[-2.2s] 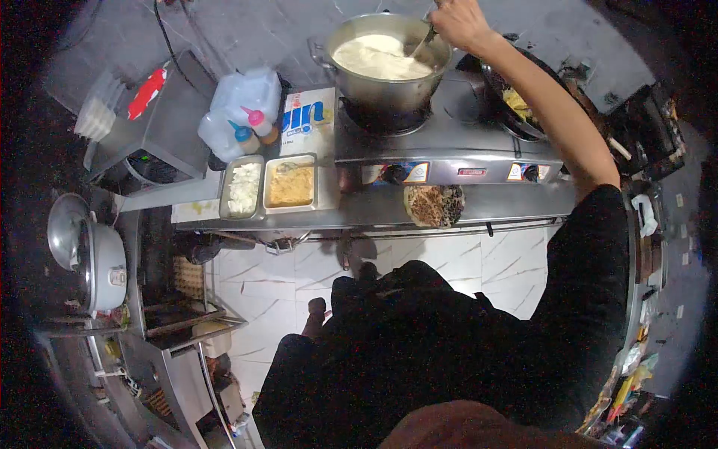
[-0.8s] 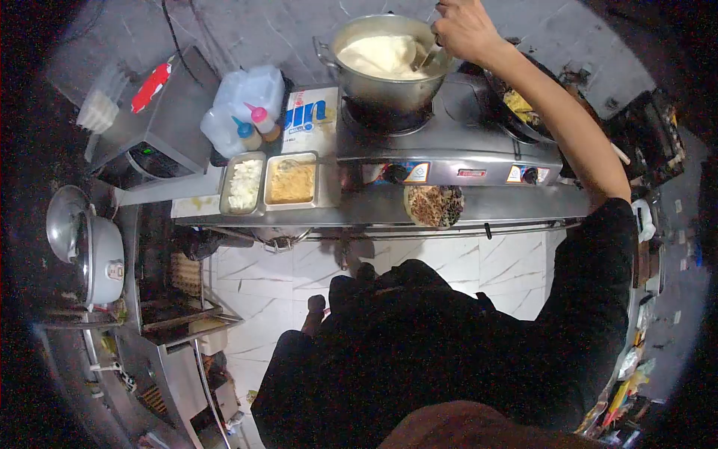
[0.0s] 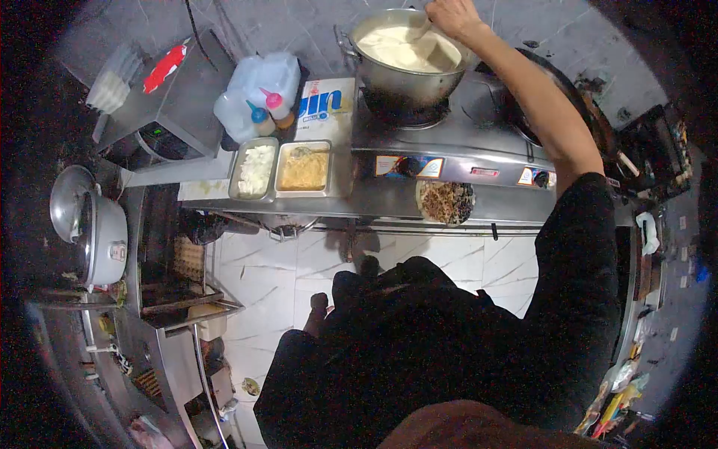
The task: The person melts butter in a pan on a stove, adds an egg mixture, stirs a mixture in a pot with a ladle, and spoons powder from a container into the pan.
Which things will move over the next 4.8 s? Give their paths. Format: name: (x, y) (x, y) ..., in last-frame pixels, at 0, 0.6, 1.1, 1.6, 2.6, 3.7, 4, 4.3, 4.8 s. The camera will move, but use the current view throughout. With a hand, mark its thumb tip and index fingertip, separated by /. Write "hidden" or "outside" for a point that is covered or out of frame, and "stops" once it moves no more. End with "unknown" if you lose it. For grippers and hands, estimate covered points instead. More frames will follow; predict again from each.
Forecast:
metal ladle with black handle: (422, 33) (433, 55) (421, 34) (447, 61) (460, 54) (457, 54) (431, 53) (408, 30) (433, 39)
round patterned pot holder: (445, 202) (445, 202) (445, 202) (446, 201) (343, 18) (334, 31) stops
left hand: (330, 299)/(325, 297) (366, 192)/(368, 173) (402, 157)/(402, 135) (440, 214)/(447, 203) (342, 28)/(332, 25) (340, 44)/(345, 26) stops
right hand: (430, 15)/(437, 13) (449, 29)/(455, 27) (427, 9)/(433, 8) (460, 32)/(469, 30) (479, 38)/(483, 37) (477, 41)/(484, 36) (449, 37)/(456, 36) (420, 8)/(425, 6) (443, 29)/(451, 24)

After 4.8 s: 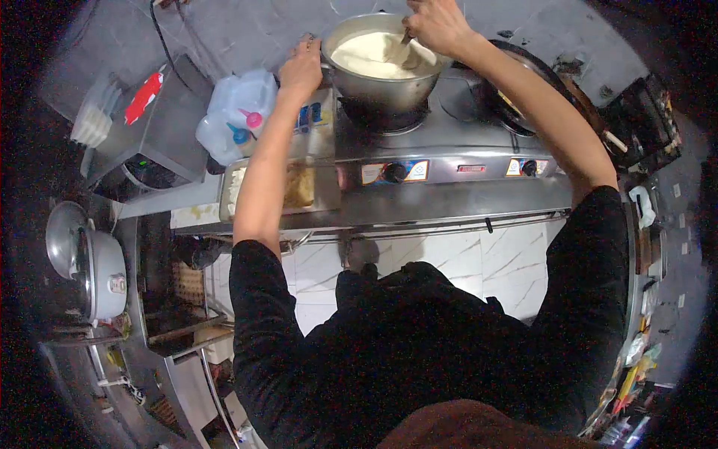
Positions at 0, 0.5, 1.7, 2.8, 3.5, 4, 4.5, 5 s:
metal ladle with black handle: (404, 43) (425, 51) (394, 39) (383, 41) (414, 57) (435, 55) (396, 44) (412, 72)
round patterned pot holder: (306, 43) (308, 43) (307, 41) (385, 204) (398, 203) stops
left hand: (312, 59)/(316, 40) (312, 58)/(316, 39) (312, 60)/(317, 41) (402, 225)/(395, 200) (405, 246)/(415, 235) (374, 247)/(386, 237) stops
right hand: (414, 30)/(421, 25) (437, 42)/(445, 38) (410, 23)/(415, 18) (403, 17)/(408, 16) (437, 49)/(441, 39) (458, 41)/(458, 35) (415, 37)/(417, 31) (428, 74)/(435, 69)

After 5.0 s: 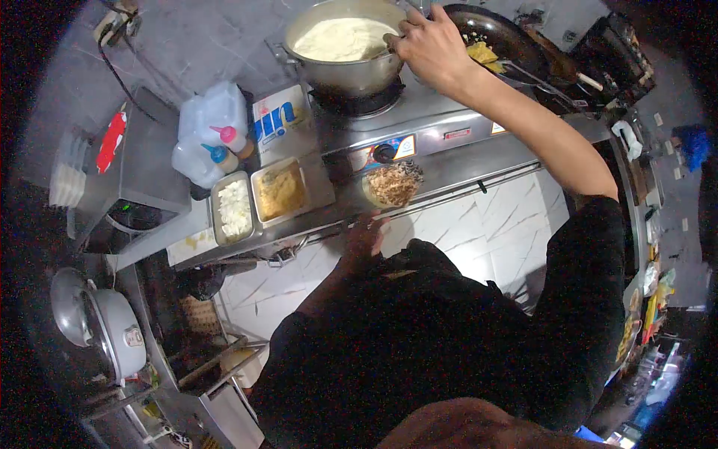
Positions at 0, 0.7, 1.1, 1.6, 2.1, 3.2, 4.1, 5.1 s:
metal ladle with black handle: (384, 48) (390, 51) (417, 48) stops
round patterned pot holder: (393, 183) (393, 183) (393, 183) (393, 183) (393, 183) (393, 183) (460, 74) (485, 73)
long metal spatula: (536, 80) (536, 80) (534, 73) (566, 86) (555, 85) (527, 54) (546, 74) (553, 72)
left hand: (380, 231)/(386, 219) (403, 215)/(406, 207) (447, 216)/(459, 201) (447, 237)/(451, 226) (402, 278)/(400, 271) (464, 186)/(456, 189) (474, 78)/(467, 77) (501, 78)/(489, 64)
right hand: (403, 47)/(409, 41) (418, 50)/(406, 44) (552, 93)/(557, 76) (593, 103)/(592, 102) (580, 101)/(579, 104) (549, 65)/(548, 66) (567, 79)/(566, 76) (575, 76)/(574, 71)

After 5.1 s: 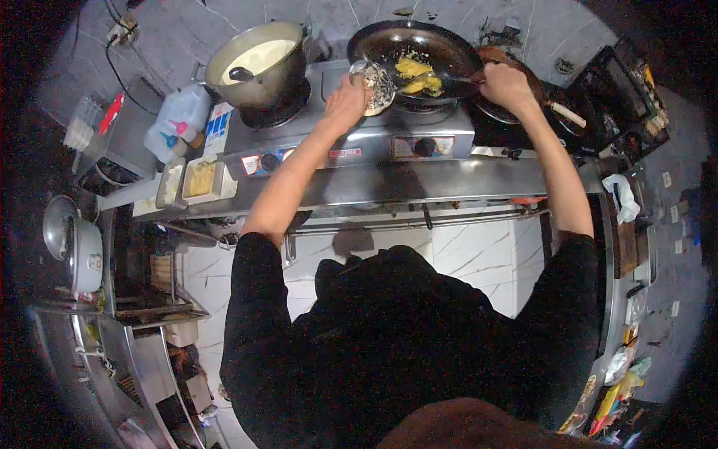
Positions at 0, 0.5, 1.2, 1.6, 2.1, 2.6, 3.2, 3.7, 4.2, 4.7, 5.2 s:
long metal spatula: (452, 79) (443, 71) (421, 51) (475, 80) (475, 88) (443, 46) (453, 60) (474, 76) (469, 87) (443, 67) (437, 80)
left hand: (368, 91)/(359, 76) (350, 88)/(364, 72) stops
right hand: (484, 81)/(487, 76) (468, 85)/(470, 82) (451, 60)/(454, 61) (520, 87)/(523, 89) (526, 87)/(527, 86) (468, 59)/(471, 59) (490, 73)/(495, 68) (520, 89)/(524, 87) (514, 91)/(519, 90) (462, 71)/(466, 71) (465, 92)/(474, 88)

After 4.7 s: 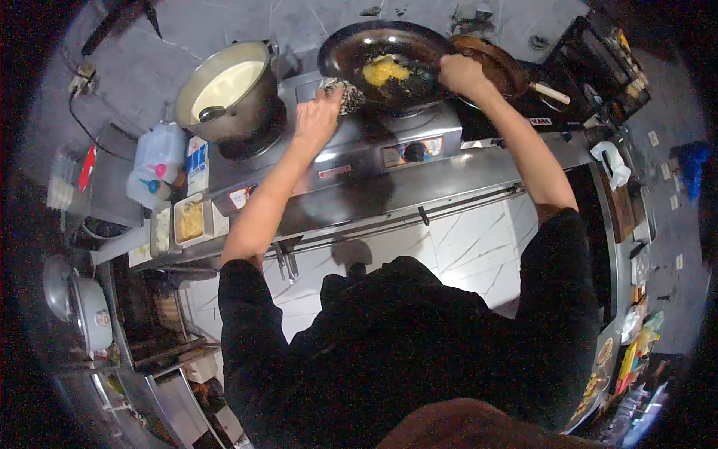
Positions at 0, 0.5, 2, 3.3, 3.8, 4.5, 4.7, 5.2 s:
long metal spatula: (424, 68) (421, 86) (423, 74) (446, 90) (422, 62) (422, 58) (409, 76) (406, 58)
right hand: (445, 71)/(448, 69) (453, 95)/(461, 88) (451, 91)/(458, 85) (486, 96)/(491, 87) (448, 77)/(454, 69) (445, 68)/(451, 62) (433, 80)/(426, 73) (438, 71)/(443, 68)

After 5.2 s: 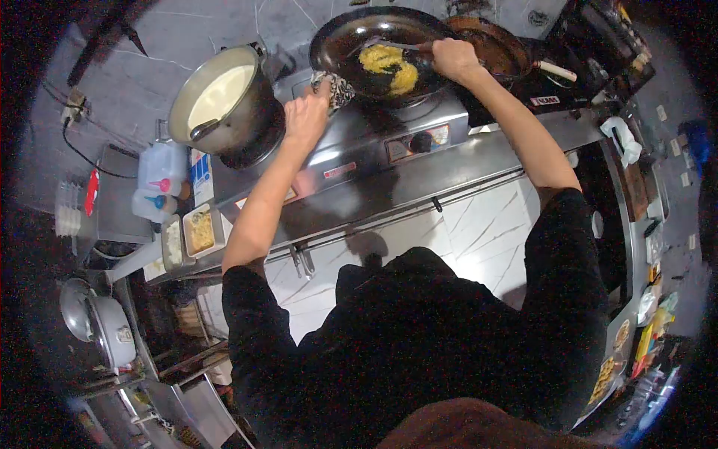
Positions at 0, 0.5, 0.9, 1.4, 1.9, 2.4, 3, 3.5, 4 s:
long metal spatula: (402, 46) (443, 75) (416, 59) (417, 75) (437, 69) (429, 78) (415, 66) (438, 75) (428, 69)
right hand: (437, 58)/(442, 53) (481, 85)/(486, 74) (449, 74)/(456, 68) (453, 84)/(457, 74) (474, 79)/(482, 67) (462, 91)/(472, 82) (438, 81)/(449, 74) (480, 86)/(495, 77) (466, 79)/(474, 75)

